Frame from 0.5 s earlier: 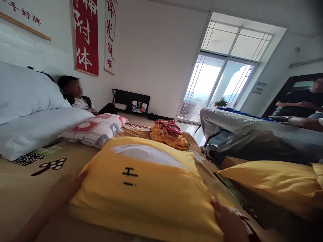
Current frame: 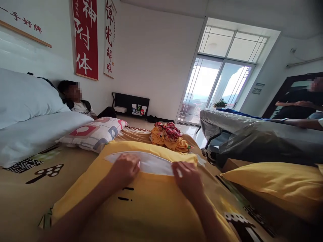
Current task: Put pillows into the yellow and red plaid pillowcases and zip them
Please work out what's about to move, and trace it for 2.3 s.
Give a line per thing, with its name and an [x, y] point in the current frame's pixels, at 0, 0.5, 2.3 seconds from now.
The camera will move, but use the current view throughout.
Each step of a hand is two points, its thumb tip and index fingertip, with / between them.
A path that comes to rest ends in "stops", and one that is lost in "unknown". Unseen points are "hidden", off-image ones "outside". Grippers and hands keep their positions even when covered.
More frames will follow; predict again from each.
pillow in yellow "Hi" pillowcase: [144, 192] [141, 187] [134, 167]
left hand: [137, 165]/[139, 167] [124, 164]/[124, 169] [171, 184]/[171, 183]
right hand: [174, 168]/[172, 172] [175, 179]/[172, 182] [175, 162]/[172, 162]

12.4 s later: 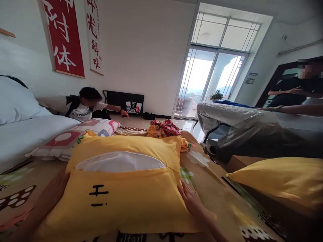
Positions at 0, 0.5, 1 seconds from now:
pillow in yellow "Hi" pillowcase: [121, 182] [117, 187] [112, 202]
right hand: [181, 183]/[182, 175] [207, 201]/[201, 203] [160, 193]/[155, 178]

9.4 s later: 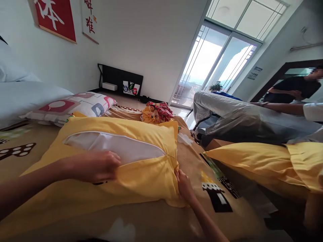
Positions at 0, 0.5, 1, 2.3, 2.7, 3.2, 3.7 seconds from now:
pillow in yellow "Hi" pillowcase: [108, 161] [116, 167] [114, 171] [108, 171] [113, 172] [153, 152] [132, 165]
left hand: [121, 169]/[110, 170] [98, 161]/[99, 154] [97, 150]/[85, 155] [123, 238]/[135, 222] unknown
right hand: [177, 170]/[175, 174] [187, 181]/[188, 193] [195, 191]/[190, 190] [176, 149]/[171, 155] [205, 135]/[199, 138] [182, 191]/[183, 186] [170, 212]/[159, 195]

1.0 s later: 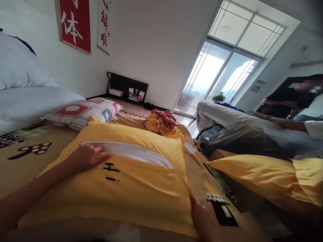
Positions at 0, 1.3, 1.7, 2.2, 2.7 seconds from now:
pillow in yellow "Hi" pillowcase: [121, 173] [115, 173] [124, 174] [160, 157] [137, 169]
left hand: [109, 152]/[97, 157] [131, 240]/[142, 225] unknown
right hand: [199, 201]/[194, 199] [181, 156]/[175, 162] [209, 144]/[203, 147] [188, 196]/[188, 192] [177, 214]/[167, 198]

